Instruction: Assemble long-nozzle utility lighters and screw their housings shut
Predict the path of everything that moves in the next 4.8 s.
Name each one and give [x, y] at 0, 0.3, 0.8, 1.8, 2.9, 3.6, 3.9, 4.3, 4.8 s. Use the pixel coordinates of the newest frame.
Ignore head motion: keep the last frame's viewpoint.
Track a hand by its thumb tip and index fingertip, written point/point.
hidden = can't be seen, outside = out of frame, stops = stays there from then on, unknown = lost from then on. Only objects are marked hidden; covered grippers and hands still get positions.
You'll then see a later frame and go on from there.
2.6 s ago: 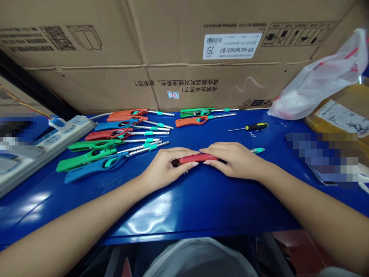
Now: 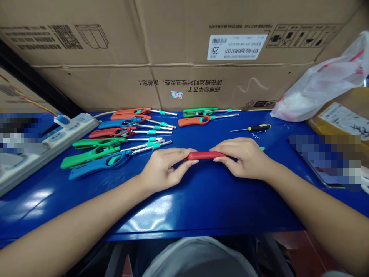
red long-nozzle lighter: [211, 155] [211, 156] [209, 149] [203, 145] [208, 146] [208, 151] [207, 151] [200, 163] [199, 165]
left hand: [196, 163]/[201, 157] [197, 165]/[201, 160] [189, 155]/[192, 152] [187, 147]/[183, 155] [185, 155]/[191, 149] [188, 158]/[193, 151] [188, 158]/[192, 152] [198, 169]/[200, 160] [198, 168]/[193, 168]
right hand: [215, 158]/[210, 156] [214, 159]/[208, 157] [223, 150]/[219, 151] [247, 144]/[239, 145] [223, 148]/[226, 145] [220, 154]/[224, 152] [219, 154]/[220, 150] [208, 166]/[209, 163] [211, 163]/[208, 165]

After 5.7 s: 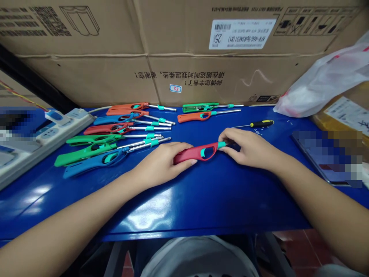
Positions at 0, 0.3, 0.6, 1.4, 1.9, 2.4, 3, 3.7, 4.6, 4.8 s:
red long-nozzle lighter: [206, 152] [209, 155] [209, 149] [213, 149] [214, 150] [214, 152] [216, 152] [217, 146] stops
black and yellow screwdriver: [257, 124] [257, 124] [257, 124] [257, 124] [257, 124] [257, 124] [257, 124] hidden [275, 95] [292, 95]
left hand: [197, 163]/[198, 153] [196, 163]/[197, 154] [197, 156]/[196, 149] [200, 151]/[196, 146] [196, 142]/[193, 154] [196, 145]/[196, 151] [201, 157]/[199, 143] [192, 155]/[194, 144] [191, 154]/[191, 144] [191, 153]/[191, 143]
right hand: [221, 148]/[220, 146] [216, 156]/[214, 154] [218, 154]/[220, 150] [219, 149]/[223, 150] [218, 146]/[222, 153] [209, 159]/[205, 149] [209, 160]/[201, 148] unknown

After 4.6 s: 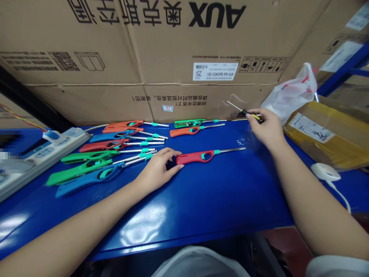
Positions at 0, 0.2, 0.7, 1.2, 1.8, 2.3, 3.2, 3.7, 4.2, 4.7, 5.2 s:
red long-nozzle lighter: [204, 156] [203, 156] [205, 157] [205, 158] [208, 160] [210, 166] stops
black and yellow screwdriver: [247, 114] [258, 114] [261, 119] [261, 119] [254, 121] [207, 141] [207, 143] [207, 144] [201, 147] [202, 147] [199, 150]
small silver screw: hidden hidden hidden hidden [223, 138] [187, 161] [186, 165] [185, 166] [184, 166] [184, 169] [183, 170]
left hand: [183, 165]/[183, 156] [182, 164]/[183, 155] [184, 165]/[184, 157] [184, 166]/[185, 157] [186, 169]/[187, 159] [192, 176]/[191, 164] [188, 167]/[188, 166] [187, 168]/[187, 167] [188, 168]/[188, 167] [190, 176]/[193, 163] [191, 178]/[193, 164]
right hand: [246, 117]/[246, 114] [249, 111]/[253, 113] [260, 109]/[261, 115] [261, 109]/[265, 114] [258, 107]/[261, 113] [214, 123]/[218, 127] [214, 126]/[219, 131] [212, 124]/[218, 130] [201, 141]/[209, 138] [200, 144]/[207, 136] [197, 149]/[203, 141]

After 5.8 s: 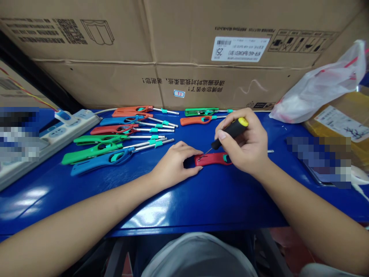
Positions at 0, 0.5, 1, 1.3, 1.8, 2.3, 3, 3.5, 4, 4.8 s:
black and yellow screwdriver: [225, 137] [233, 131] [230, 133] [229, 135] [224, 139] [227, 134] [221, 136] [207, 131] [211, 131] [209, 136]
left hand: [201, 168]/[205, 156] [202, 160]/[203, 155] [201, 160]/[200, 160] [200, 160]/[197, 160] [196, 156]/[193, 157] [204, 171]/[203, 152] [201, 168]/[203, 156] [201, 169]/[203, 158] stops
right hand: [213, 137]/[224, 127] [233, 116]/[242, 117] [230, 120]/[239, 120] [226, 126]/[236, 124] [205, 146]/[219, 135] [214, 127]/[228, 124] [204, 138]/[214, 119] [199, 136]/[194, 115] [201, 135]/[200, 114] [203, 136]/[194, 119]

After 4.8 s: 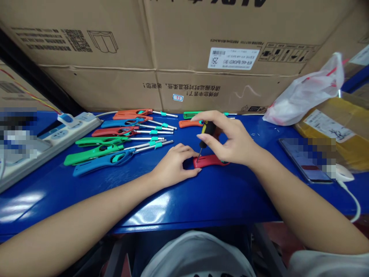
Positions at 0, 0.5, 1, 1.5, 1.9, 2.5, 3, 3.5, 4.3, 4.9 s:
right hand: [200, 137]/[192, 121] [197, 140]/[196, 124] [206, 136]/[196, 118] [208, 136]/[196, 113] [207, 139]/[192, 120] [197, 145]/[192, 130] [195, 146]/[191, 130] [197, 144]/[195, 129] [204, 140]/[195, 123] [200, 143]/[199, 131]

